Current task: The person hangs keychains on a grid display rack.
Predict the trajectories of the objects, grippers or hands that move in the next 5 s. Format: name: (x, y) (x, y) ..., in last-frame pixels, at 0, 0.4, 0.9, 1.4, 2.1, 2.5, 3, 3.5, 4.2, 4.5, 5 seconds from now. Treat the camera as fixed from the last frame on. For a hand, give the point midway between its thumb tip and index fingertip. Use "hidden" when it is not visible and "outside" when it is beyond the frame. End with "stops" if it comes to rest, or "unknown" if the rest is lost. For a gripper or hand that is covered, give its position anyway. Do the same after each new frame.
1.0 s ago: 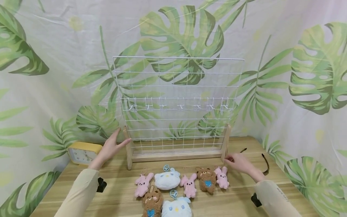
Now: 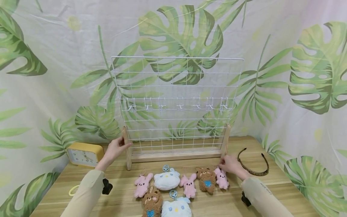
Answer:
pink bunny plush keychain: (221, 178) (221, 178) (221, 179) (222, 179) (224, 173) (225, 158) (228, 140) (225, 128) (223, 127) stops
right hand: (213, 166) (213, 166) (214, 165) (217, 159) (223, 152) (225, 142) (226, 123) (225, 107) (221, 107) (222, 108) (223, 128)

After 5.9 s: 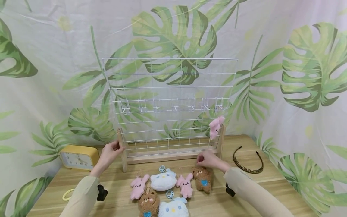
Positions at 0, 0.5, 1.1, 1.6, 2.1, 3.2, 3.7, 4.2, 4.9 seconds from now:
brown bear plush keychain: (203, 180) (202, 180) (203, 180) (203, 179) (206, 180) (207, 141) (208, 129) (205, 126) (204, 127)
right hand: (190, 163) (190, 166) (191, 165) (195, 159) (199, 156) (204, 123) (204, 108) (201, 107) (204, 119)

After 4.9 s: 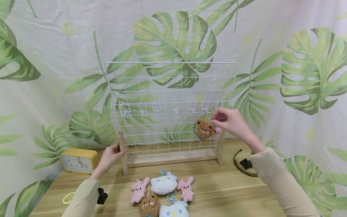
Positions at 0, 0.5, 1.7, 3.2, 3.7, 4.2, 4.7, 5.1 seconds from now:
pink bunny plush keychain: (186, 189) (186, 189) (186, 189) (191, 156) (193, 138) (192, 135) (193, 131) (191, 131)
right hand: (204, 122) (184, 165) (176, 170) (186, 142) (189, 119) (189, 110) stops

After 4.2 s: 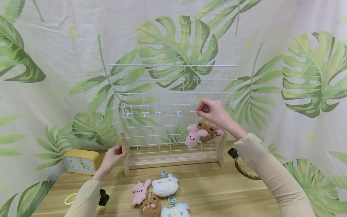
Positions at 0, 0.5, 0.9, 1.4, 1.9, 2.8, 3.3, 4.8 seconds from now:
white and blue kitty plush keychain: (165, 186) (165, 186) (165, 186) (165, 186) (165, 186) (165, 186) (165, 186) (175, 165)
right hand: (191, 112) (190, 111) (191, 112) (186, 133) (165, 165) (159, 171) (161, 172) (167, 149)

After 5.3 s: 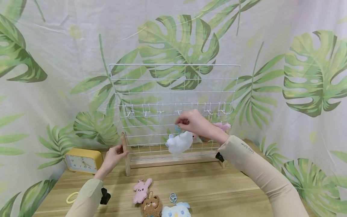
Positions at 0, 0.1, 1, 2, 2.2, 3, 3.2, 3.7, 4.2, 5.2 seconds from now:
white and blue kitty plush keychain: (179, 143) (178, 142) (182, 133) (176, 133) stops
pink bunny plush keychain: (142, 191) (142, 191) (142, 191) (142, 191) (142, 191) (142, 191) (142, 191) (142, 191) (141, 192) (151, 170)
right hand: (171, 125) (170, 123) (173, 112) (173, 121) (165, 135) (138, 173) (138, 173) (141, 172) (138, 170) (142, 155)

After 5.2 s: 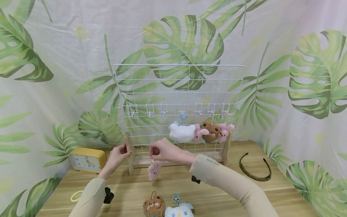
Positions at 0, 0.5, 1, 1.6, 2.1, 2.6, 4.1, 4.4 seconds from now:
pink bunny plush keychain: (155, 170) (162, 147) (166, 133) stops
right hand: (146, 155) (156, 128) (159, 109) (159, 110) (161, 119) (165, 162) (171, 192) (170, 194)

